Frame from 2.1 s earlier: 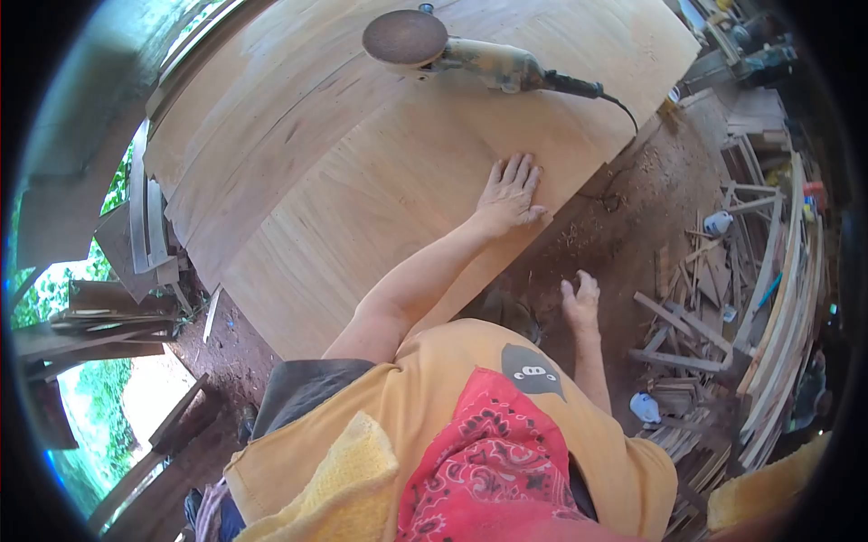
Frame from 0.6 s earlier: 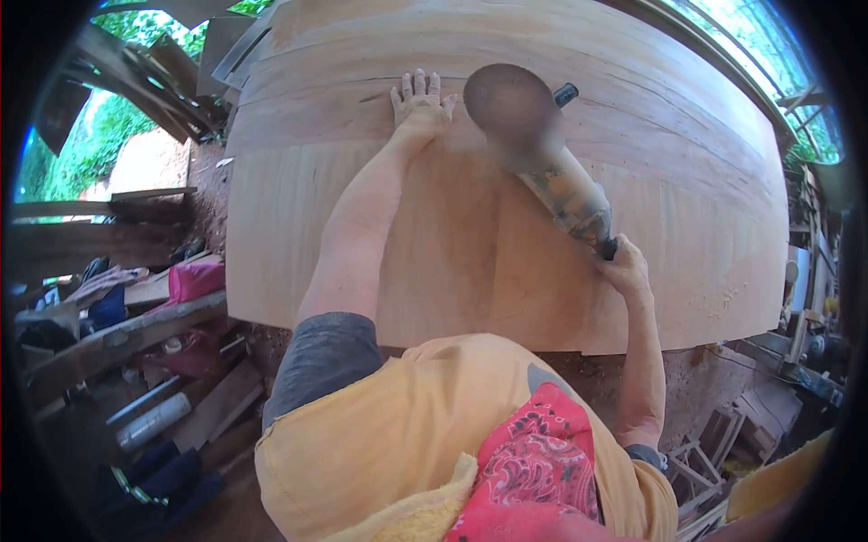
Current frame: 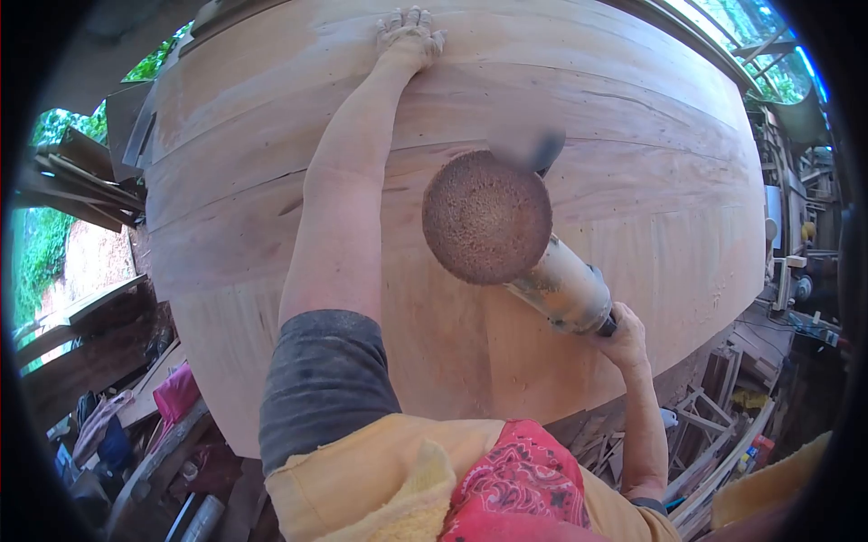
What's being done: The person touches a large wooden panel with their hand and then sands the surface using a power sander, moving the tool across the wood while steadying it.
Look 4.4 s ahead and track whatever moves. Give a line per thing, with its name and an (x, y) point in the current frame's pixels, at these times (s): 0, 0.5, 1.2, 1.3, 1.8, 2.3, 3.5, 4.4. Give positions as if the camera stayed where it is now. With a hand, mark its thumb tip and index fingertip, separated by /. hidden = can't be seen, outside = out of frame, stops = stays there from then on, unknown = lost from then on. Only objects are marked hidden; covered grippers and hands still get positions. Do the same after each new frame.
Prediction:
green corded disc sander: (536, 260) (535, 260) (535, 260) (534, 261) (569, 316) (542, 325) (729, 294) (507, 83)
left hand: (442, 33)/(424, 9) (448, 41)/(430, 16) (470, 57)/(457, 40) (459, 58)/(447, 50) (626, 184)/(604, 140) (587, 191)/(568, 180) (701, 33)/outside (417, 46)/(405, 39)
right hand: (595, 330)/(607, 318) (593, 332)/(606, 318) (593, 331)/(603, 316) (593, 331)/(604, 316) (589, 391)/(579, 381) (584, 411)/(562, 414) (636, 473)/(650, 440) (579, 214)/(569, 192)

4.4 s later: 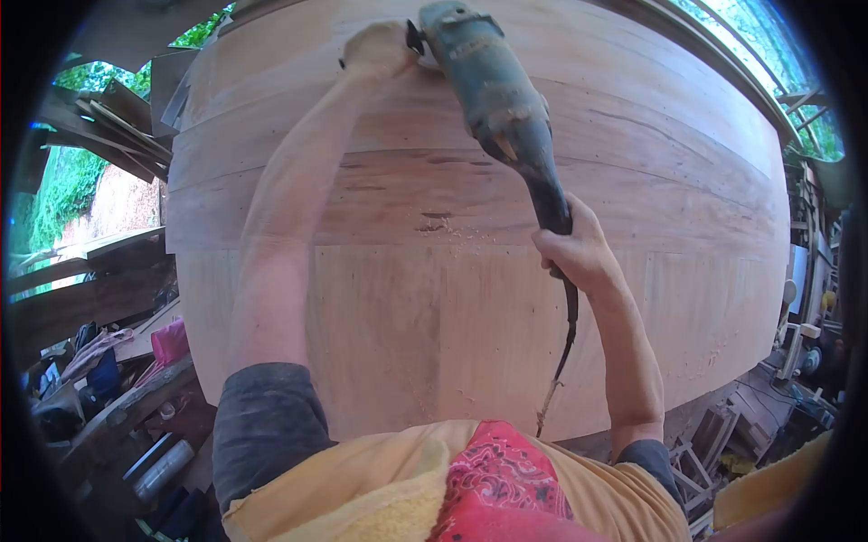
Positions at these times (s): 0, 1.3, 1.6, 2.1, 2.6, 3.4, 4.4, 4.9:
green corded disc sander: (491, 92) (552, 68) (496, 55) (522, 61) (528, 74) (553, 92) (400, 70) (640, 109)
left hand: (411, 52)/(403, 44) outside (395, 5)/outside (421, 3)/outside (418, 15)/(422, 12) (446, 39)/(448, 35) (306, 49)/(300, 39) (424, 45)/(404, 26)
right hand: (540, 236)/(539, 211) (569, 169)/(569, 157) (523, 153)/(529, 150) (555, 159)/(558, 155) (559, 181)/(562, 174) (588, 220)/(583, 200) (450, 162)/(453, 150) (636, 231)/(633, 213)

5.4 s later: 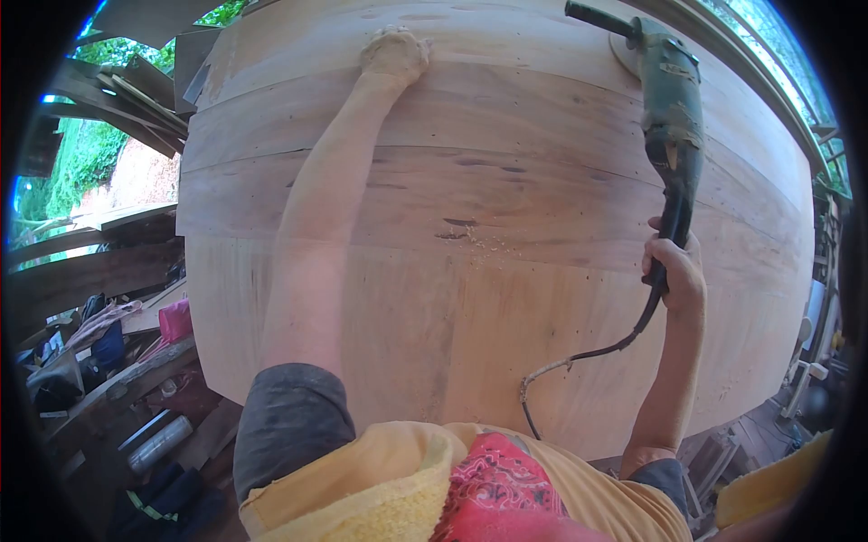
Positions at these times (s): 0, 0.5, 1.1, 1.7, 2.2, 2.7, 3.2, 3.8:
green corded disc sander: (671, 111) (509, 41) (615, 80) (636, 84) (395, 45) (634, 108) (629, 80) (476, 42)
left hand: (427, 43)/(406, 35) outside outside outside (289, 43)/(296, 13) (523, 14)/outside outside (369, 15)/outside
right hand: (654, 242)/(653, 223) (517, 161)/(524, 145) (615, 200)/(615, 185) (633, 199)/(632, 183) (446, 155)/(455, 143) (633, 238)/(631, 220) (636, 192)/(632, 179) (531, 152)/(535, 143)

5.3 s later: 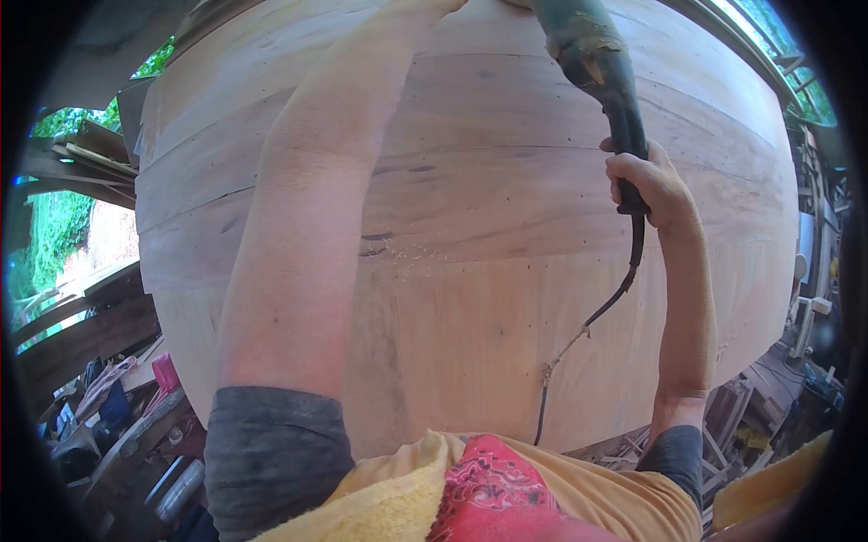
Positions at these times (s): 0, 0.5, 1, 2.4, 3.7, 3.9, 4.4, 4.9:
green corded disc sander: (589, 47) (419, 36) (420, 78) (446, 105) (293, 175) (465, 150) (509, 118) (344, 129)
left hand: outside (292, 29)/(286, 11) (295, 58)/(284, 44) (330, 57)/(310, 49) (220, 143)/(206, 144) (360, 83)/(338, 84) (403, 40)/(376, 33) (257, 90)/(238, 98)
right hand: (609, 159)/(605, 149) (466, 148)/(470, 140) (482, 220)/(481, 199) (491, 264)/(496, 237) (356, 325)/(370, 301) (502, 324)/(505, 300) (530, 288)/(531, 271) (404, 273)/(414, 251)

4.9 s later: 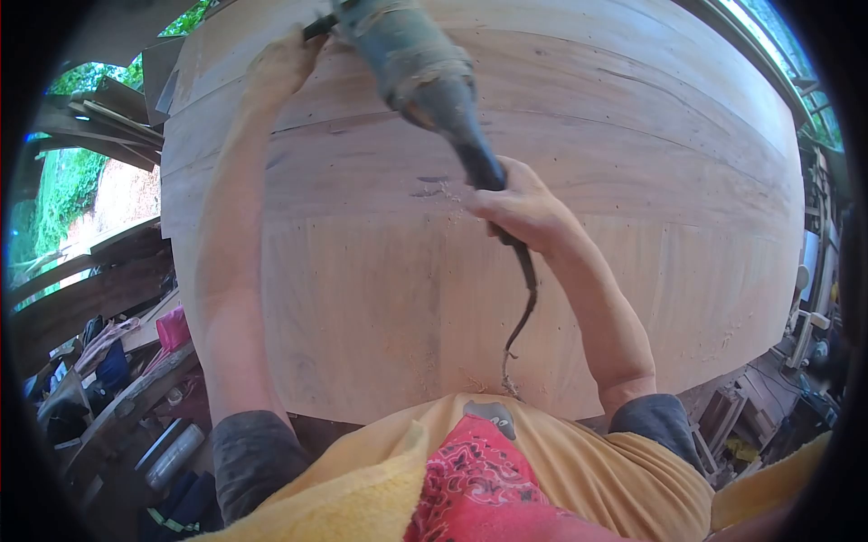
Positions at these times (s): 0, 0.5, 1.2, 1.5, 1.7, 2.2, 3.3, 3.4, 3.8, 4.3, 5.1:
green corded disc sander: (420, 75) (660, 99) (719, 124) (680, 82) (646, 61) (471, 13) (461, 19) (492, 27) (602, 56) (380, 32) (634, 66)
left hand: (328, 33)/(303, 40) (456, 42)/(445, 14) outside outside outside outside outside outside outside (285, 28)/(273, 21) outside
right hand: (472, 203)/(477, 188) (643, 225)/(641, 209) (688, 218)/(684, 210) (656, 191)/(653, 179) (624, 180)/(622, 168) (491, 118)/(496, 109) (508, 128)/(509, 119) (535, 144)/(532, 132) (618, 175)/(610, 161) (421, 139)/(426, 126) (639, 171)/(632, 160)

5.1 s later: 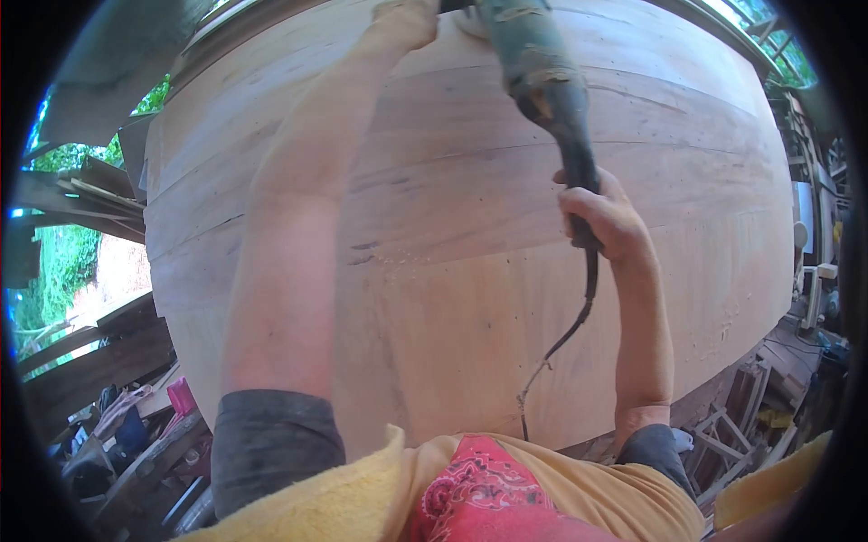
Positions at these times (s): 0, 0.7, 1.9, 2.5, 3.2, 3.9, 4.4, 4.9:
green corded disc sander: (542, 75) (372, 40) hidden (271, 103) (234, 127) (412, 74) (345, 74) (340, 79)
left hand: (435, 16)/(425, 1) (276, 43)/(266, 26) unknown
right hand: (562, 194)/(558, 181) (402, 123)/(408, 120) unknown

